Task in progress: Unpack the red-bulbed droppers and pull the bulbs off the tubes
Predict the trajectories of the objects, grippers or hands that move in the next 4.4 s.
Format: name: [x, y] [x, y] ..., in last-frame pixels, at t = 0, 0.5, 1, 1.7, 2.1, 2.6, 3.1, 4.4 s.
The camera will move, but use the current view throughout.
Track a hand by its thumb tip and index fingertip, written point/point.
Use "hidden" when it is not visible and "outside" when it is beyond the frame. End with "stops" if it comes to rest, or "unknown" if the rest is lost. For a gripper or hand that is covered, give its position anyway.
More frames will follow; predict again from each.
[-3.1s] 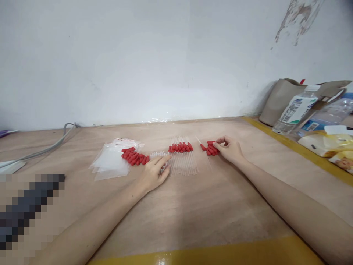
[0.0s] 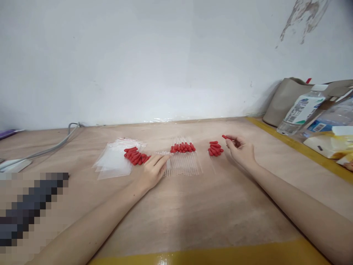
red rubber bulb: [226, 137] [216, 140] [215, 140] hidden hidden hidden hidden hidden
clear dropper tube: [167, 156] [170, 164] hidden hidden hidden hidden hidden hidden
red rubber bulb: hidden hidden [193, 148] [193, 148] [194, 145] [192, 167] [189, 175] [219, 130]
clear dropper tube: hidden hidden [190, 140] [190, 140] [190, 137] [183, 167] [181, 175] [169, 157]
left hand: [164, 162]/[172, 157] [176, 172]/[179, 162] [176, 174]/[179, 163] [174, 170]/[178, 164] [174, 170]/[178, 163] [175, 171]/[181, 162] [179, 177]/[182, 174] [167, 162]/[174, 157]
right hand: [227, 139]/[225, 136] [220, 141]/[220, 140] unknown

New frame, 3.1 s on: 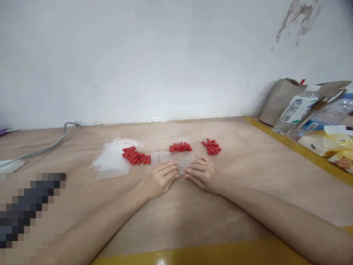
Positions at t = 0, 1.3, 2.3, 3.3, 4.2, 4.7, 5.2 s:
red rubber bulb: [188, 174] [217, 129] [216, 139] hidden hidden hidden hidden
clear dropper tube: [180, 174] [168, 156] [169, 163] hidden hidden hidden hidden
red rubber bulb: [205, 144] [205, 144] [205, 144] [199, 139] [191, 176] [195, 174] [225, 133]
clear dropper tube: [198, 138] [198, 138] [198, 138] [192, 133] [184, 175] [185, 174] [172, 151]
left hand: [178, 176]/[181, 173] [166, 161]/[173, 156] [179, 176]/[177, 158] [174, 168]/[175, 153] [180, 178]/[185, 173] [173, 176]/[179, 173] [164, 158]/[170, 153]
right hand: [187, 175]/[185, 173] [219, 132]/[218, 128] [214, 136]/[214, 139] [199, 138]/[200, 140] [192, 176]/[189, 174] [201, 173]/[195, 173] [222, 137]/[220, 136]

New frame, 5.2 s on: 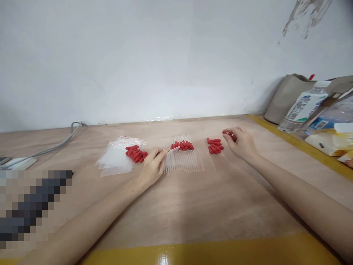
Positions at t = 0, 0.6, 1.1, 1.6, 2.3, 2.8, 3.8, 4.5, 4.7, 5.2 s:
red rubber bulb: [226, 132] [217, 140] hidden hidden hidden hidden hidden hidden hidden hidden
clear dropper tube: [173, 149] [175, 160] hidden hidden hidden hidden hidden hidden hidden hidden
clear dropper tube: [213, 162] [213, 162] [213, 163] [201, 160] [201, 162] hidden hidden hidden hidden hidden
red rubber bulb: hidden [172, 147] [172, 147] [172, 147] [172, 145] [175, 170] [179, 176] [178, 176] [163, 165] [141, 152]
clear dropper tube: hidden [174, 139] [174, 139] [174, 139] [176, 137] [187, 167] [185, 175] [186, 176] [199, 154] [204, 151]
left hand: [165, 157]/[172, 151] [178, 164]/[181, 164] [182, 168]/[183, 167] [175, 153]/[173, 151] [173, 139]/[171, 148] [171, 171]/[169, 170] [180, 177]/[183, 176] [175, 178]/[178, 177] [161, 165]/[164, 162] [143, 153]/[141, 148]
right hand: [224, 136]/[222, 134] [217, 137]/[218, 139] [209, 154]/[219, 159] [201, 153]/[202, 156] [201, 154]/[199, 154] [191, 172]/[186, 158] [190, 177]/[186, 176] [199, 174]/[192, 172] [206, 158]/[203, 155] [209, 154]/[206, 153]

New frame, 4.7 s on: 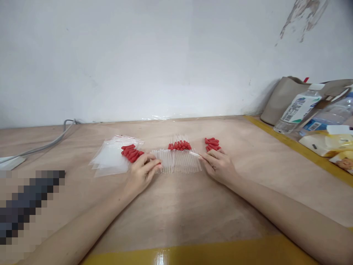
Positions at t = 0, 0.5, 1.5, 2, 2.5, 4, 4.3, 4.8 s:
red rubber bulb: [159, 165] [137, 151] hidden hidden hidden hidden hidden hidden
clear dropper tube: [196, 155] [201, 151] [202, 159] hidden hidden hidden hidden hidden
red rubber bulb: [170, 147] [170, 147] [172, 146] [164, 147] [174, 169] [177, 180] [158, 156] [139, 146]
clear dropper tube: [172, 138] [172, 138] [174, 137] [171, 139] [185, 167] [183, 180] [197, 151] [198, 154]
left hand: [158, 165]/[161, 162] [140, 153]/[138, 147] [178, 148]/[175, 145] [162, 151]/[161, 150] [169, 171]/[170, 169] [177, 181]/[180, 181] [156, 158]/[159, 157] [142, 150]/[139, 144]
right hand: [203, 159]/[200, 156] [206, 154]/[203, 154] [202, 152]/[201, 153] [203, 153]/[200, 149] [190, 169]/[185, 162] [193, 181]/[183, 179] [204, 156]/[199, 152] [202, 156]/[200, 157]

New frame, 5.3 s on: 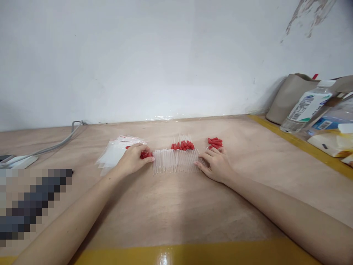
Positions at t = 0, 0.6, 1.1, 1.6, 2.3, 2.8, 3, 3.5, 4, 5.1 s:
red rubber bulb: [173, 146] [173, 146] [171, 142] [176, 171] [179, 176] [180, 178] [180, 179] [178, 180] [149, 151] [135, 152]
clear dropper tube: [175, 138] [175, 138] [176, 136] [188, 167] [184, 176] [184, 177] [184, 179] [184, 180] [208, 145] [200, 158]
left hand: [154, 157]/[150, 156] [179, 148]/[173, 147] [170, 143]/[167, 147] [171, 174]/[174, 171] [181, 178]/[184, 174] [180, 181]/[183, 177] [179, 181]/[183, 179] [177, 182]/[181, 180] [148, 155]/[152, 149] [142, 153]/[139, 152]
right hand: [196, 162]/[200, 159] [205, 154]/[207, 157] [206, 154]/[207, 158] [195, 174]/[190, 158] [187, 178]/[184, 174] [186, 180]/[184, 179] [187, 180]/[186, 180] [193, 180]/[187, 178] [212, 150]/[208, 145] [199, 161]/[202, 159]

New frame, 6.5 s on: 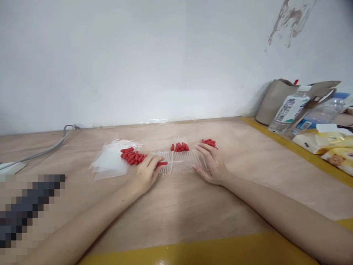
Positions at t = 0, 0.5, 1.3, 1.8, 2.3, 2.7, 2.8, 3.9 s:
red rubber bulb: [162, 163] [172, 170] [176, 174] [175, 176] [163, 163] [130, 142] [124, 139] hidden
clear dropper tube: [175, 162] [180, 170] [180, 174] [181, 176] [202, 149] [200, 158] [198, 160] hidden
left hand: [163, 165]/[164, 163] [171, 174]/[175, 168] [176, 177]/[181, 172] [174, 178]/[180, 176] [162, 165]/[167, 161] [128, 145]/[130, 138] [125, 143]/[122, 139] [163, 147]/[161, 147]
right hand: [195, 165]/[196, 147] [185, 170]/[182, 169] [184, 176]/[182, 175] [187, 178]/[183, 177] [206, 151]/[203, 149] [202, 156]/[200, 157] stops

